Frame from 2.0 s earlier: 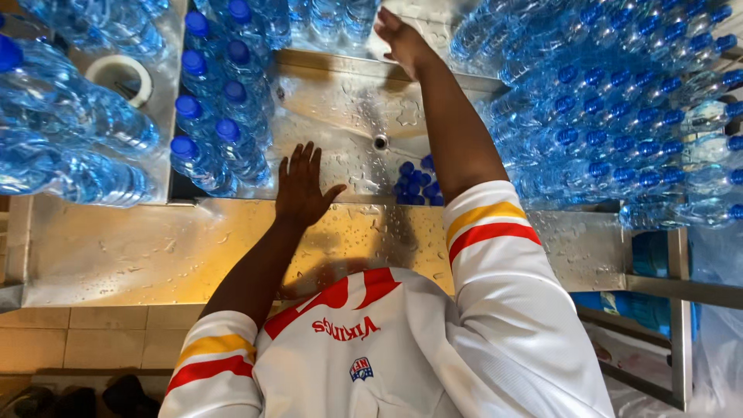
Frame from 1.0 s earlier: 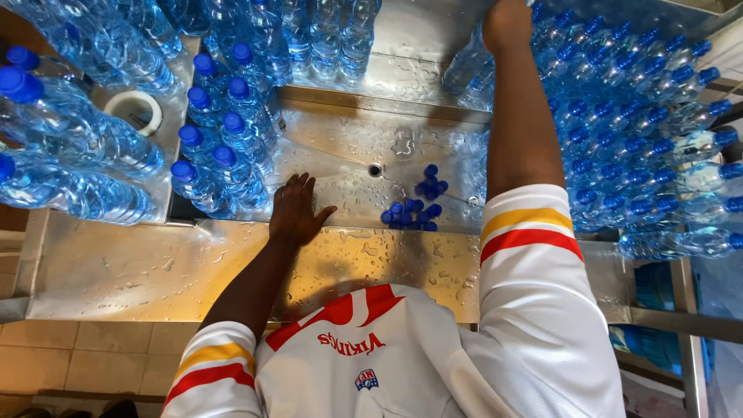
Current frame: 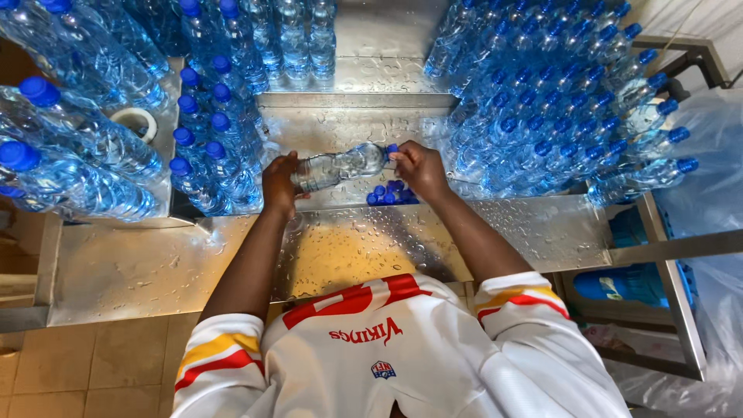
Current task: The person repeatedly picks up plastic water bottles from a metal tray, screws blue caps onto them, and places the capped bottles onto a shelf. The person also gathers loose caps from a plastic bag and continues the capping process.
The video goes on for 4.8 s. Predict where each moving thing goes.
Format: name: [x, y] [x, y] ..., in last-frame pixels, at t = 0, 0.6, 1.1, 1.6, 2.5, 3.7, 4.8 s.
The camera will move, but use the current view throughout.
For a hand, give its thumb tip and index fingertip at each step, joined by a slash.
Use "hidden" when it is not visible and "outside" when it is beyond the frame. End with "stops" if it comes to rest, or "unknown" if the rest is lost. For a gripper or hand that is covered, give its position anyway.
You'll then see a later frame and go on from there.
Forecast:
clear blue water bottle: [342, 166] [354, 147] [359, 57] [348, 38] stops
clear blue water bottle: hidden hidden hidden hidden [450, 43] [364, 167] [372, 35]
blue bottle cap: [391, 152] [407, 135] [361, 25] hidden hidden outside outside
blue bottle cap: hidden hidden hidden hidden hidden [409, 161] [386, 2]
left hand: [296, 149]/[302, 160] [310, 139]/[312, 145] [352, 180]/[323, 141] [349, 186]/[326, 156] [350, 183]/[330, 158] [324, 149]/[322, 156] [353, 192]/[327, 154]
right hand: [387, 158]/[390, 153] [394, 131]/[405, 147] [339, 18]/[355, 8] unknown

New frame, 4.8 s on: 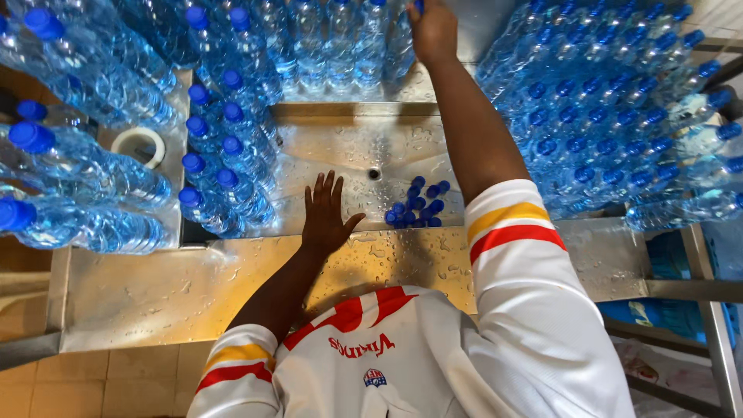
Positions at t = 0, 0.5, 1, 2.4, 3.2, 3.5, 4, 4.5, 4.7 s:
clear blue water bottle: hidden hidden [691, 208] [339, 196] [336, 200] [330, 177] [301, 72] [290, 66] [290, 66]
blue bottle cap: hidden hidden hidden [400, 200] [393, 189] [390, 163] [302, 39] [281, 20] [281, 20]
left hand: [372, 214]/[346, 172] [369, 212]/[342, 174] [363, 208]/[336, 176] [312, 202]/[297, 189] [295, 201]/[291, 201] [303, 204]/[286, 181] [339, 235]/[311, 187] stops
right hand: outside [396, 187]/[414, 174] outside [404, 184]/[391, 176] [386, 174]/[393, 187] [399, 157]/[382, 181] [272, 101]/[308, 60] [324, 103]/[332, 96] [371, 196]/[389, 175]

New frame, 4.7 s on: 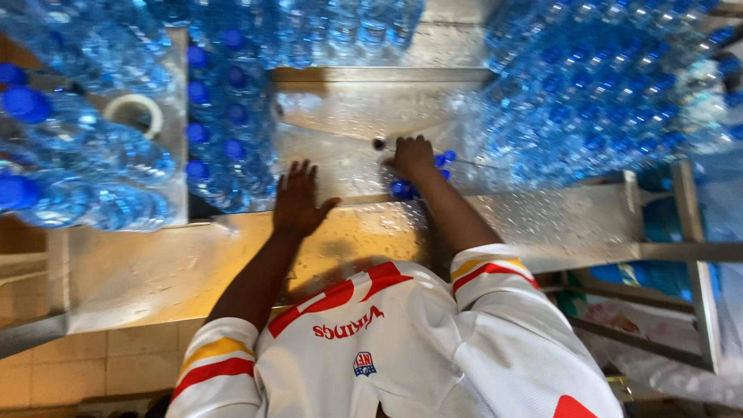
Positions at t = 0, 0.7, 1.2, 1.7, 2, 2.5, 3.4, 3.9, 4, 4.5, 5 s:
clear blue water bottle: hidden hidden [546, 158] [409, 184] [375, 176] [359, 172] [359, 169] [373, 119] [373, 84] [331, 29] [331, 29]
blue bottle cap: hidden [591, 155] [525, 172] [463, 188] [445, 162] [423, 164] [416, 159] [429, 81] [417, 54] outside outside
left hand: [348, 205]/[319, 166] [342, 192]/[316, 165] [384, 182]/[365, 159] [374, 168]/[374, 165] [328, 164]/[331, 171] [311, 165]/[311, 169] [324, 174]/[322, 172] [368, 197]/[328, 142] [366, 203]/[328, 152] [364, 209]/[333, 164] [361, 200]/[331, 161]
right hand: [378, 169]/[395, 147] [590, 142]/[583, 144] [561, 147]/[575, 141] [461, 156]/[446, 167] [429, 156]/[437, 115] [415, 148]/[405, 161] [408, 131]/[407, 156] [345, 144]/[356, 135] [327, 101]/[356, 87] [322, 50]/[349, 13] [409, 175]/[415, 160]

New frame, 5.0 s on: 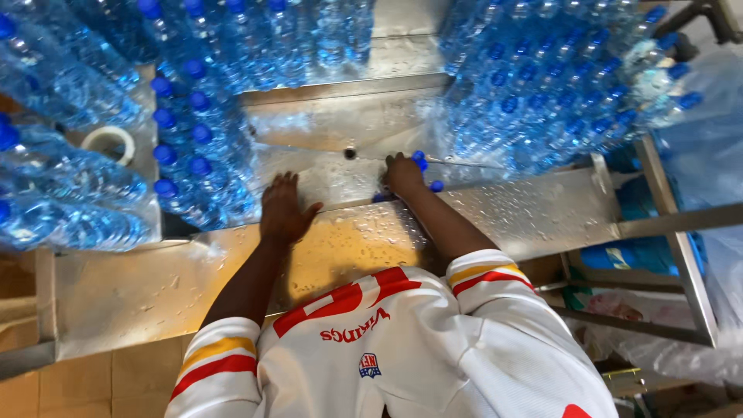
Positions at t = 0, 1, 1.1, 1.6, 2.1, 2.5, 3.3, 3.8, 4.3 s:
clear blue water bottle: hidden [473, 137] [468, 135] [472, 140] [441, 152] [362, 184] [340, 193] [350, 133] [306, 45]
blue bottle cap: hidden hidden hidden hidden hidden [410, 179] [393, 184] [394, 91] [301, 9]
left hand: [329, 205]/[298, 172] [331, 201]/[307, 173] [332, 200]/[308, 173] [335, 203]/[314, 176] [327, 161]/[329, 167] [329, 182]/[323, 163] [294, 178]/[302, 192] [333, 193]/[296, 141] [322, 212]/[289, 177]
right hand: [378, 177]/[383, 162] [479, 108]/[496, 99] [479, 107]/[491, 99] [479, 111]/[481, 102] [456, 138]/[454, 130] [404, 149]/[394, 157] [383, 183]/[386, 178] [329, 156]/[323, 131] [284, 73]/[320, 32]

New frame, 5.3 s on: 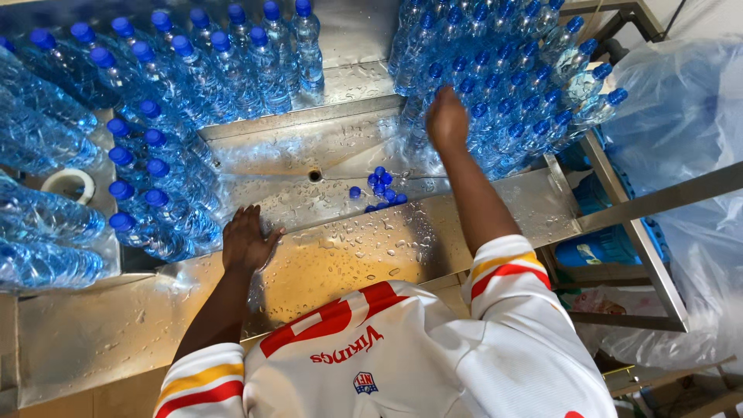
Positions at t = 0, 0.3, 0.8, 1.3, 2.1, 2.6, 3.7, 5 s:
clear blue water bottle: [423, 139] [429, 126] [352, 161] [318, 193] [320, 201] [326, 155] [309, 75] [309, 75]
blue bottle cap: hidden hidden hidden [364, 170] [360, 191] [365, 121] hidden hidden
left hand: [289, 228]/[261, 206] [290, 227]/[263, 205] [271, 184]/[272, 184] [270, 188]/[284, 206] [274, 194]/[280, 203] [287, 187]/[277, 167] [199, 292]/[150, 285] [222, 271]/[222, 258]
right hand: [427, 107]/[433, 97] [429, 89]/[432, 81] [385, 148]/[378, 135] [366, 178]/[363, 170] [349, 189]/[349, 180] [316, 189]/[307, 159] [260, 348]/[223, 316] [339, 285]/[340, 247]

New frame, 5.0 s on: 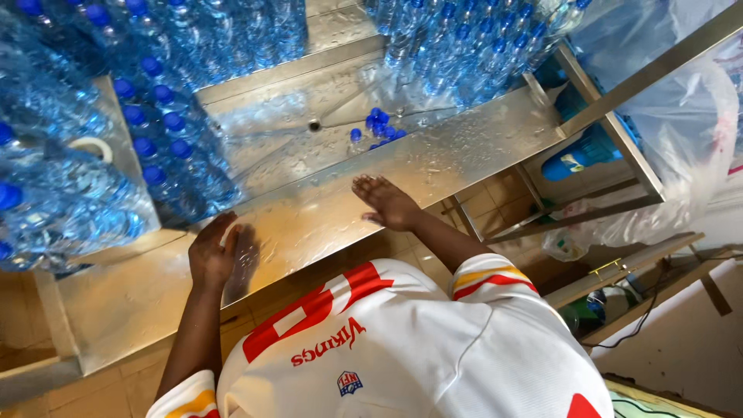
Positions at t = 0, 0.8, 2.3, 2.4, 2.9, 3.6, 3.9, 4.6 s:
clear blue water bottle: hidden hidden [341, 150] [339, 153] [308, 164] [278, 150] [216, 111] [207, 104]
blue bottle cap: hidden hidden [369, 114] [369, 128] [344, 132] [316, 118] [278, 104] [184, 71]
left hand: [244, 223]/[241, 211] [356, 141]/[352, 118] [296, 143]/[315, 150] [301, 157]/[309, 161] [273, 169]/[278, 178] [280, 185]/[244, 161] [295, 193]/[265, 157] [296, 189]/[268, 162]
right hand: [355, 220]/[347, 187] [429, 108]/[424, 101] [379, 101]/[364, 101] [368, 107]/[357, 108] [332, 136]/[338, 138] [298, 107]/[309, 122] [193, 98]/[205, 78] [226, 121]/[233, 81]

